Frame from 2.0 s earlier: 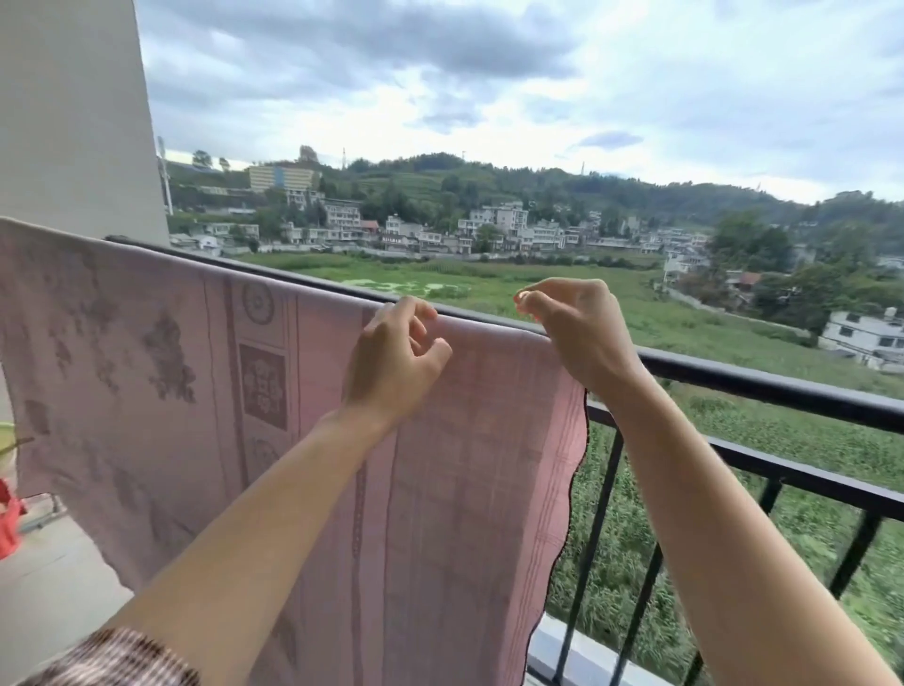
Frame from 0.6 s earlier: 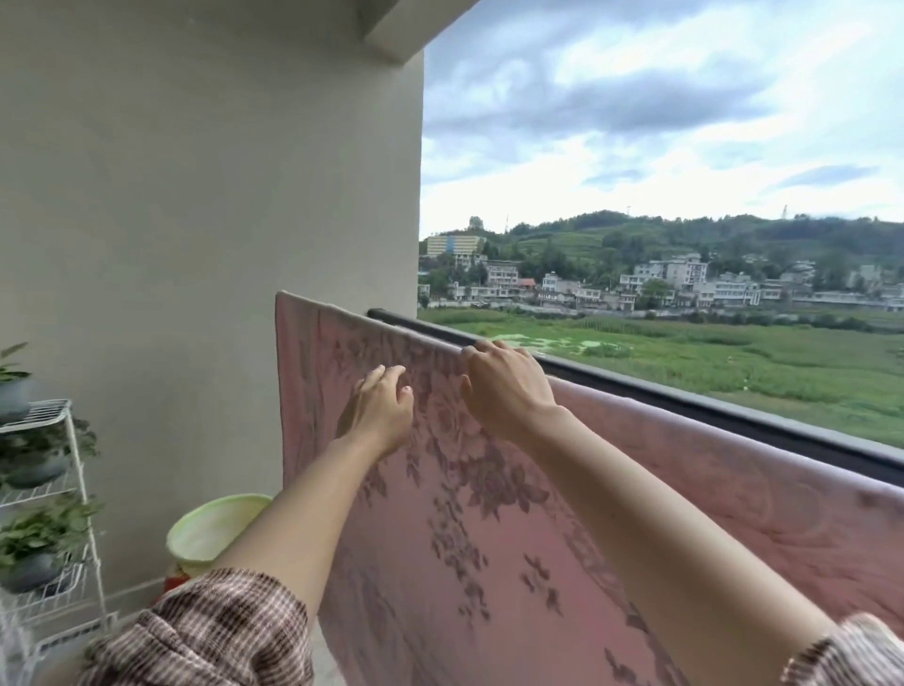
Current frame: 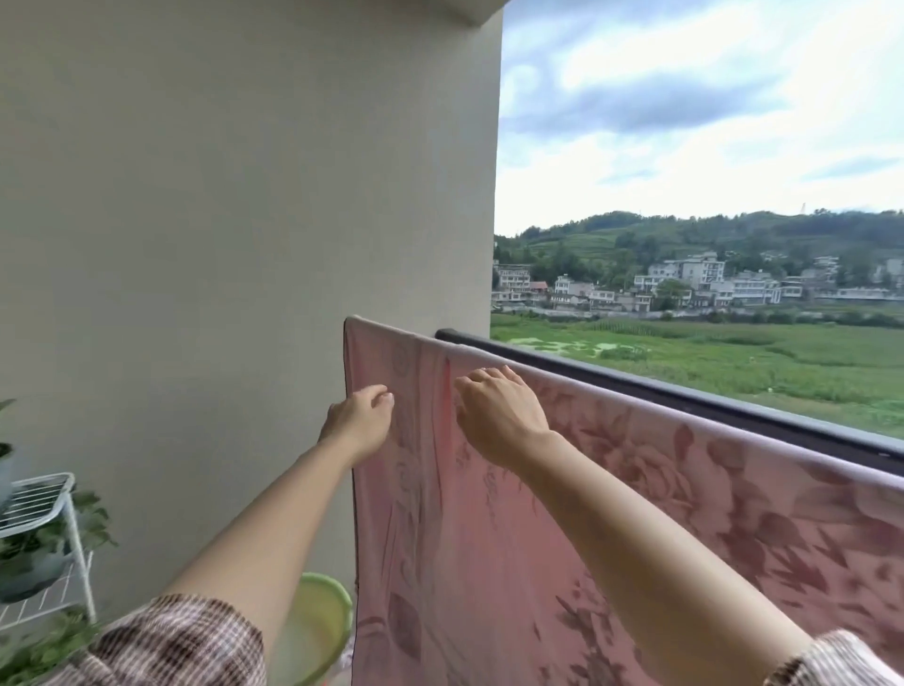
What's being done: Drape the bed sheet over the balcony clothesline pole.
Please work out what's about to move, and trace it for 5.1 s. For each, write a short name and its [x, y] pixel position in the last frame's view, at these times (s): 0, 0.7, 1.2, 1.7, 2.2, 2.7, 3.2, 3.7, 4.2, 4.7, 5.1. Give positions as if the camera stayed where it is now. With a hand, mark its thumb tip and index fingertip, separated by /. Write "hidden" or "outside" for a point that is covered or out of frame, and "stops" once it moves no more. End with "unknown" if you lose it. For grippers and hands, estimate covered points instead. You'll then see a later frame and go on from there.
pink floral bed sheet: [565, 530] [441, 422] [406, 396] [391, 402] [383, 405] [370, 418] [388, 412] [372, 422] [447, 513] [475, 549] [495, 575]
left hand: [387, 394]/[385, 388] [335, 336]/[345, 343] [343, 325]/[348, 327] [342, 315]/[341, 322] [345, 319]/[351, 327] [338, 329]/[341, 338] [357, 309]/[360, 319] [373, 316]/[382, 312] [454, 358]/[466, 337] [472, 348]/[479, 343] [484, 348]/[498, 355]
right hand: [466, 397]/[464, 397] [382, 333]/[378, 326] [355, 315]/[358, 322] [352, 312]/[358, 320] [350, 315]/[355, 325] [356, 317]/[369, 327] [374, 308]/[370, 316] [392, 326]/[405, 331] [544, 396]/[572, 371] [587, 381]/[592, 382] [597, 379]/[620, 382]

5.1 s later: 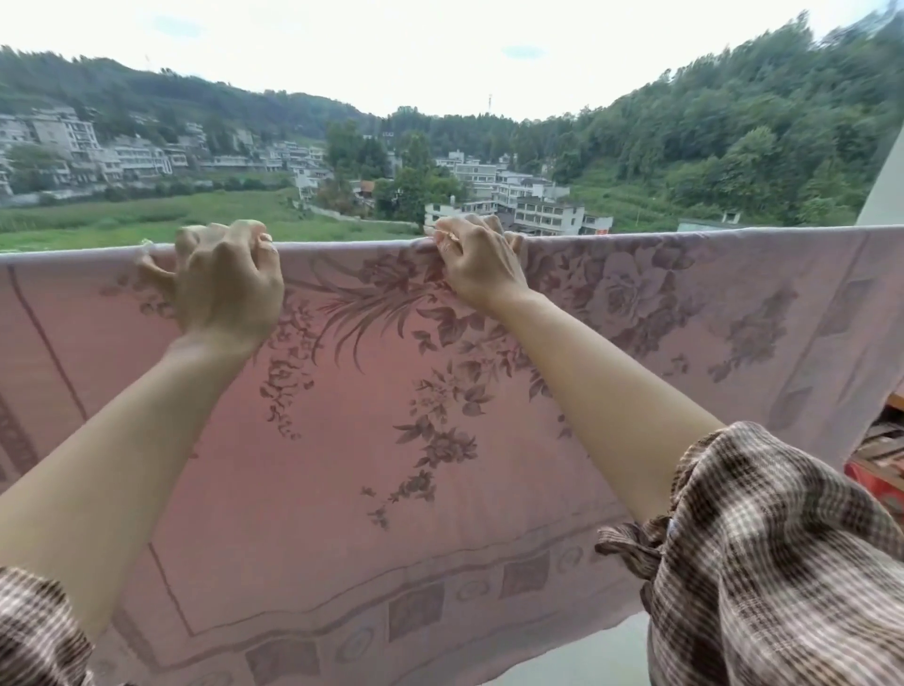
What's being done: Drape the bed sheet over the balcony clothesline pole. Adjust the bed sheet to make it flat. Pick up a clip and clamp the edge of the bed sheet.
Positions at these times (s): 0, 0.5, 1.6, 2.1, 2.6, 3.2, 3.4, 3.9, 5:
pink floral bed sheet: [438, 446] [670, 370] stops
white plastic clip: hidden outside outside outside outside outside outside outside [884, 302]
left hand: [256, 232]/[256, 242] [611, 283]/[607, 244] outside outside outside outside outside outside outside
right hand: [441, 229]/[436, 229] [692, 330]/[689, 312] outside outside outside outside outside outside [899, 306]/[891, 309]

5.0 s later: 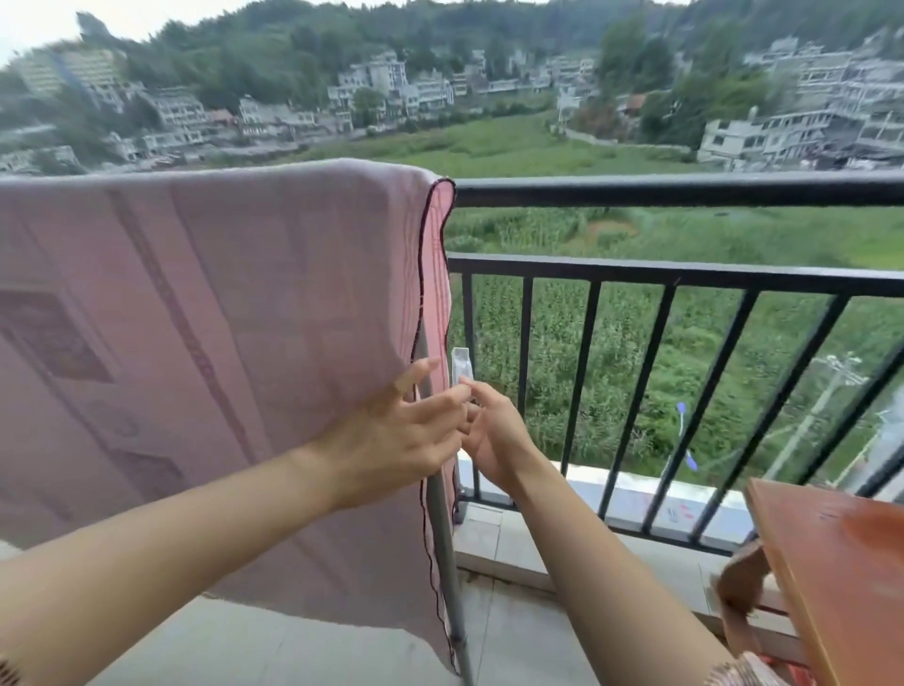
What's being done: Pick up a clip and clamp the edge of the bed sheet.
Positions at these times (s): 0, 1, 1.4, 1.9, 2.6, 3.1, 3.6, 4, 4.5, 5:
pink floral bed sheet: [240, 382] [261, 411] [266, 397] [267, 381] [263, 386] [261, 391] [366, 448] stops
white plastic clip: [462, 368] [472, 422] [489, 435] [475, 431] stops
left hand: [425, 428]/[419, 438] [435, 359]/[424, 380] [441, 368]/[436, 386] [452, 373]/[442, 390] [447, 373]/[453, 389] [457, 388]/[472, 395] [650, 542]/[672, 536] outside outside outside
right hand: [457, 384]/[449, 386] [473, 422]/[465, 428] [486, 459]/[492, 456] [483, 448]/[492, 449] [472, 449]/[477, 414] [471, 452]/[483, 413] [690, 623]/[698, 601] outside unknown

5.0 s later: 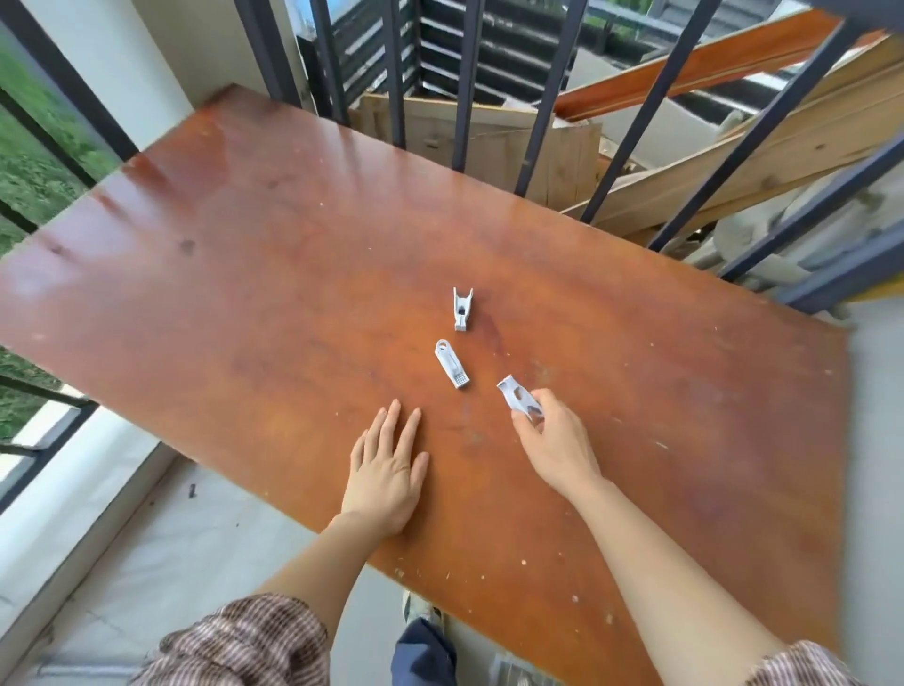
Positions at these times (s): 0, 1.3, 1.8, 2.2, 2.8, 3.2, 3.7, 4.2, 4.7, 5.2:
white plastic clip: [520, 399] outside outside outside outside outside outside outside outside outside
left hand: [423, 449]/[415, 408] outside outside outside outside outside outside outside outside outside
right hand: [517, 413]/[521, 411] outside outside outside outside outside outside outside outside outside

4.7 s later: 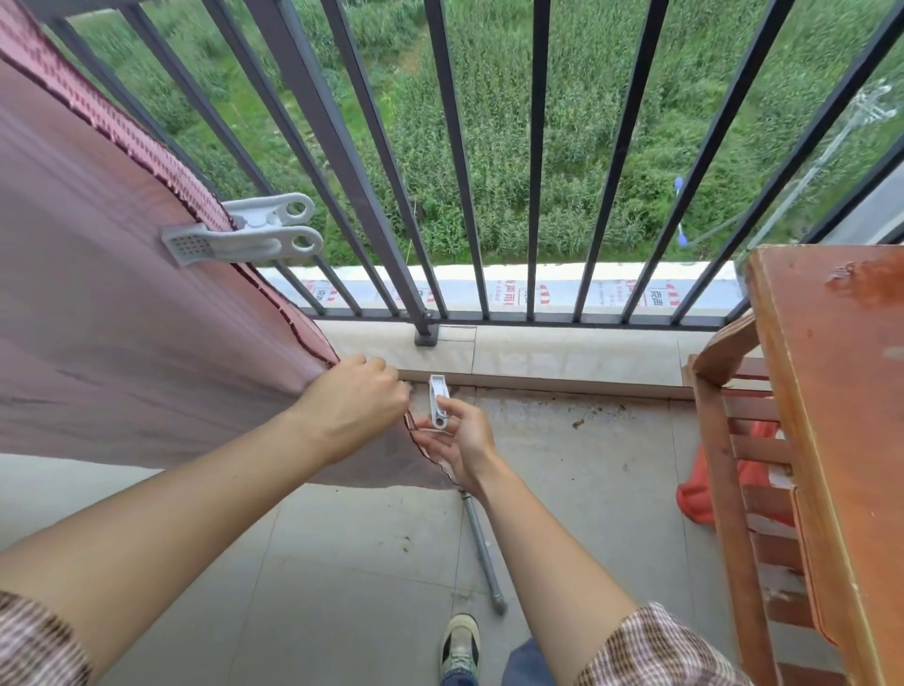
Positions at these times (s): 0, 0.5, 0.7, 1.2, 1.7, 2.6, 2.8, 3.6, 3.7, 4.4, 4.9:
pink floral bed sheet: [127, 297] [123, 290] [124, 294] [141, 303] [154, 312] [150, 305] [159, 297] hidden hidden [204, 180] [204, 180]
white plastic clip: [439, 402] [441, 405] [426, 407] [438, 413] [432, 442] [424, 429] stops
white plastic clip: hidden hidden hidden hidden hidden hidden hidden outside outside outside [508, 607]
left hand: [383, 383]/[390, 388] [370, 400]/[375, 410] [385, 388]/[392, 392] [390, 394]/[399, 396] [384, 393]/[399, 407] [396, 396]/[405, 397] [408, 403]/[421, 397] outside outside outside [402, 587]/[405, 534]
right hand: [435, 402]/[422, 412] [436, 407]/[421, 412] [421, 408]/[400, 415] [430, 413]/[419, 427] [443, 456]/[457, 455] [424, 444]/[426, 416] [444, 444]/[456, 409] outside outside outside [490, 646]/[502, 608]

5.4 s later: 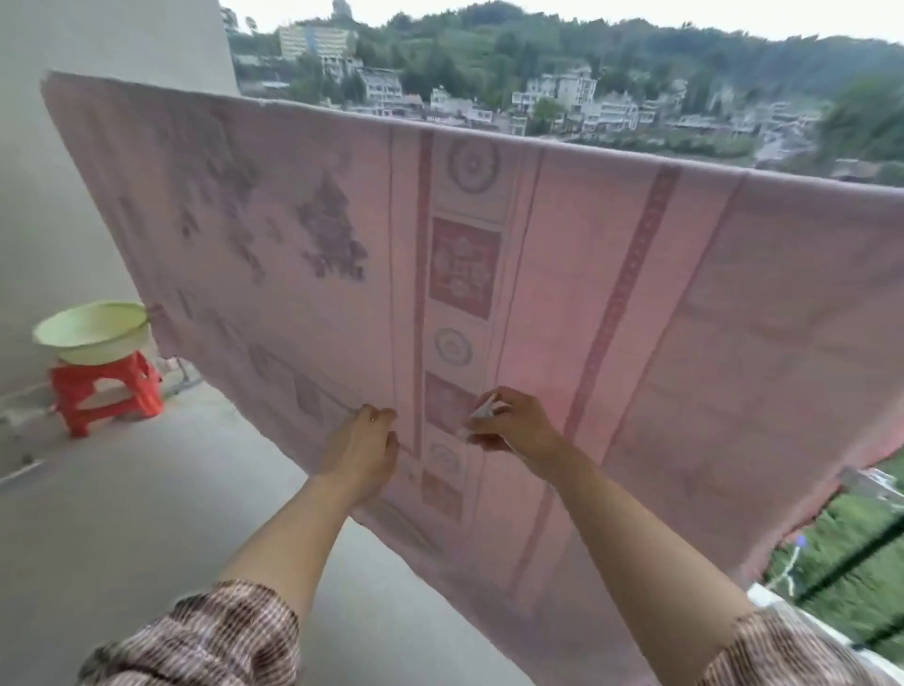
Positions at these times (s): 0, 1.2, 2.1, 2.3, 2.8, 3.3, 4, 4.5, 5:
pink floral bed sheet: [480, 325] [480, 325] [480, 325] [480, 325] [480, 325] [480, 325] [76, 132] [92, 141] [70, 132]
white plastic clip: [480, 414] [115, 189] [47, 136] [39, 134] [36, 133] [63, 150] [72, 144] stops
left hand: [389, 428]/[392, 409] [77, 209]/[82, 210] [39, 138]/[48, 148] [34, 132]/[36, 131] [39, 141]/[48, 155] [57, 149]/[61, 154] [66, 144]/[71, 147] stops
right hand: [466, 430]/[478, 416] [122, 191]/[112, 189] [34, 130]/[51, 147] [32, 133]/[43, 144] [34, 140]/[38, 136] [56, 139]/[56, 133] [67, 124]/[72, 122] [80, 125]/[97, 128] [68, 120]/[69, 120]

